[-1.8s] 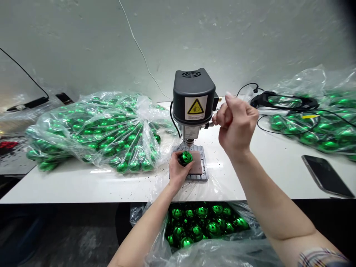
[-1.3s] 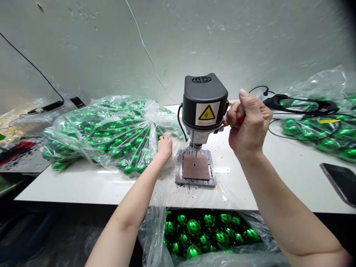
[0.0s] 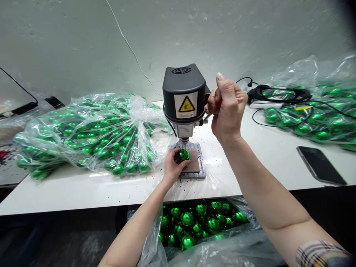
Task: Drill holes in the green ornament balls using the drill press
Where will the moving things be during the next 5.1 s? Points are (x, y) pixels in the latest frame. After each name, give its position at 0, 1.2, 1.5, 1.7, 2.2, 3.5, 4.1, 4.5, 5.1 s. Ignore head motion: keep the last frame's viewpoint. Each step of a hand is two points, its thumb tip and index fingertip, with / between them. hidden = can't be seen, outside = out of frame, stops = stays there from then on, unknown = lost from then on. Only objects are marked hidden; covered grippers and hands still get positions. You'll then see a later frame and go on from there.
drill press feed lever with red knob: (218, 100) (216, 139) (219, 119) (218, 105) (217, 103) (219, 104) (217, 95) (215, 91) (215, 89)
shiny green ornament ball: (183, 155) (184, 155) (184, 155) (183, 177) hidden hidden hidden hidden hidden
shiny green ornament ball: hidden hidden hidden hidden hidden (171, 153) (182, 155) stops
left hand: (189, 160)/(182, 150) (191, 160)/(182, 150) (190, 159)/(181, 151) (193, 184)/(185, 170) (153, 133)/(153, 131) (173, 155)/(169, 146) (187, 158)/(182, 148) (189, 154)/(183, 147) (187, 157)/(181, 148)
right hand: (223, 66)/(220, 103) (207, 141)/(220, 152) (219, 102)/(221, 131) (218, 74)/(220, 107) (220, 77)/(218, 105) (224, 73)/(220, 105) (228, 58)/(216, 95) (229, 52)/(216, 90) (227, 54)/(213, 88)

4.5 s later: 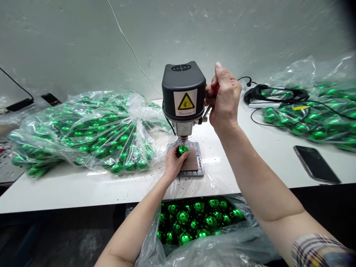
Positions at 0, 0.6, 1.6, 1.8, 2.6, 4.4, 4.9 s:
drill press feed lever with red knob: (215, 89) (215, 88) (213, 87) (214, 87) (217, 132) (215, 103) (217, 103)
shiny green ornament ball: hidden hidden hidden hidden hidden (155, 127) (165, 154)
left hand: (188, 152)/(182, 146) (186, 155)/(180, 147) (186, 154)/(180, 147) (188, 156)/(181, 149) (189, 158)/(181, 151) (165, 127)/(157, 126) (168, 153)/(165, 146)
right hand: (229, 50)/(215, 88) (227, 52)/(212, 86) (229, 45)/(214, 84) (226, 47)/(213, 85) (215, 119)/(219, 143) (217, 75)/(217, 104) (220, 74)/(218, 104)

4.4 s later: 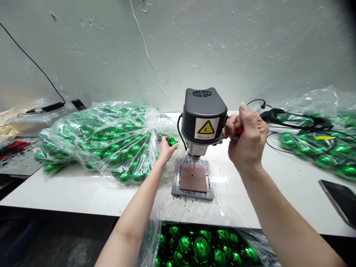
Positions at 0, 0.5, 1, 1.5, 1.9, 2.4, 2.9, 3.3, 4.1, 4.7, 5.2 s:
drill press feed lever with red knob: (238, 129) (240, 129) (242, 129) (242, 130) (240, 150) (234, 163) (242, 134) (241, 135) (242, 136) (242, 134) (241, 127)
shiny green ornament ball: (171, 142) (180, 170) (190, 172) (196, 172) (196, 172) (196, 172) (193, 180) outside stops
shiny green ornament ball: hidden hidden hidden hidden hidden hidden hidden hidden (180, 165) (191, 170) (193, 168)
left hand: (178, 141)/(170, 138) (179, 168)/(177, 160) (193, 178)/(188, 164) (200, 178)/(195, 165) (200, 178)/(194, 164) (200, 178)/(191, 168) (199, 188)/(190, 176) (174, 153)/(176, 152) (180, 163)/(180, 158) (195, 177)/(189, 162) (199, 174)/(192, 162)
right hand: (243, 105)/(240, 130) (246, 104)/(241, 130) (249, 103)/(244, 130) (249, 105)/(243, 132) (241, 133)/(241, 160) (228, 159)/(238, 175) (241, 111)/(243, 141) (243, 112)/(243, 140) (246, 112)/(243, 139) (251, 109)/(242, 136) (250, 99)/(241, 128)

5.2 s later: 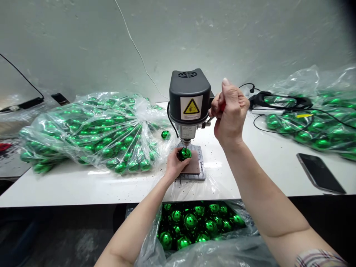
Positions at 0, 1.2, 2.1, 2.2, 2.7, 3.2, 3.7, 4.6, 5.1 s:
drill press feed lever with red knob: (221, 106) (218, 142) (221, 105) (221, 104) (221, 107) (222, 107) (222, 106) (222, 106) (222, 115)
shiny green ornament ball: (185, 154) (187, 157) (182, 172) (188, 196) hidden hidden hidden hidden hidden
shiny green ornament ball: (165, 135) (165, 135) (165, 135) (165, 135) (165, 133) (177, 159) (178, 158) (186, 158) (185, 157)
left hand: (190, 159)/(184, 149) (190, 164)/(184, 152) (188, 181)/(183, 168) (187, 183)/(184, 172) (170, 136)/(168, 131) (179, 155)/(177, 151) (179, 156)/(176, 147) (190, 162)/(184, 151) (191, 163)/(185, 151)
right hand: (228, 75)/(223, 106) (216, 135)/(222, 152) (224, 73)/(223, 108) (223, 74)/(223, 107) (220, 80)/(222, 108) (223, 77)/(223, 107) (228, 75)/(223, 105) (228, 73)/(224, 106) (224, 90)/(224, 120)

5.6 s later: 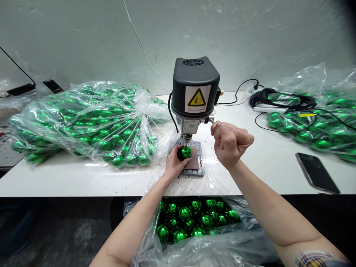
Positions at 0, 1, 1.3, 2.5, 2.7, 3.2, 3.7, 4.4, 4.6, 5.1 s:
drill press feed lever with red knob: (224, 136) (229, 104) (229, 104) (232, 101) (232, 101) (232, 102) (231, 101) (233, 99) (229, 90) (227, 84)
shiny green ornament ball: (186, 152) (197, 198) (203, 223) hidden hidden hidden hidden hidden hidden hidden
shiny green ornament ball: hidden hidden hidden (197, 184) (196, 184) (182, 152) (183, 151) (186, 149) (187, 149) (189, 150)
right hand: (221, 127)/(226, 147) (233, 73)/(232, 106) (233, 74)/(232, 106) (253, 65)/(234, 104) (245, 67)/(232, 104) (244, 67)/(233, 103) (244, 70)/(227, 101) (248, 63)/(230, 99) (249, 50)/(228, 89) (247, 41)/(226, 80)

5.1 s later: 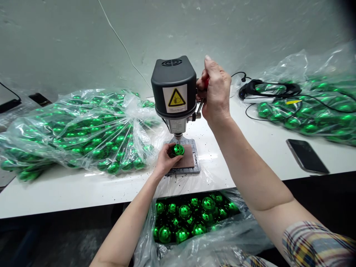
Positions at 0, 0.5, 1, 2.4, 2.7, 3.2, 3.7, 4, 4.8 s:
drill press feed lever with red knob: (206, 82) (207, 82) (210, 116) (209, 101) (208, 102) (209, 100) (210, 100) (209, 100) (210, 93)
shiny green ornament ball: (179, 151) (180, 151) (178, 151) (179, 217) (172, 238) hidden hidden hidden hidden
shiny green ornament ball: hidden hidden hidden hidden hidden (153, 133) (164, 152) (165, 150) (177, 151)
left hand: (183, 156)/(177, 145) (185, 157)/(180, 145) (185, 157)/(177, 148) (180, 173)/(176, 166) (156, 141)/(154, 140) (149, 131)/(149, 127) (164, 148)/(164, 147) (167, 150)/(164, 142) (181, 156)/(176, 145)
right hand: (217, 40)/(205, 79) (214, 45)/(204, 80) (213, 91)/(212, 126) (206, 71)/(210, 103) (206, 72)/(210, 103) (208, 72)/(209, 104) (211, 68)/(211, 102) (211, 67)/(211, 101) (217, 59)/(209, 95)

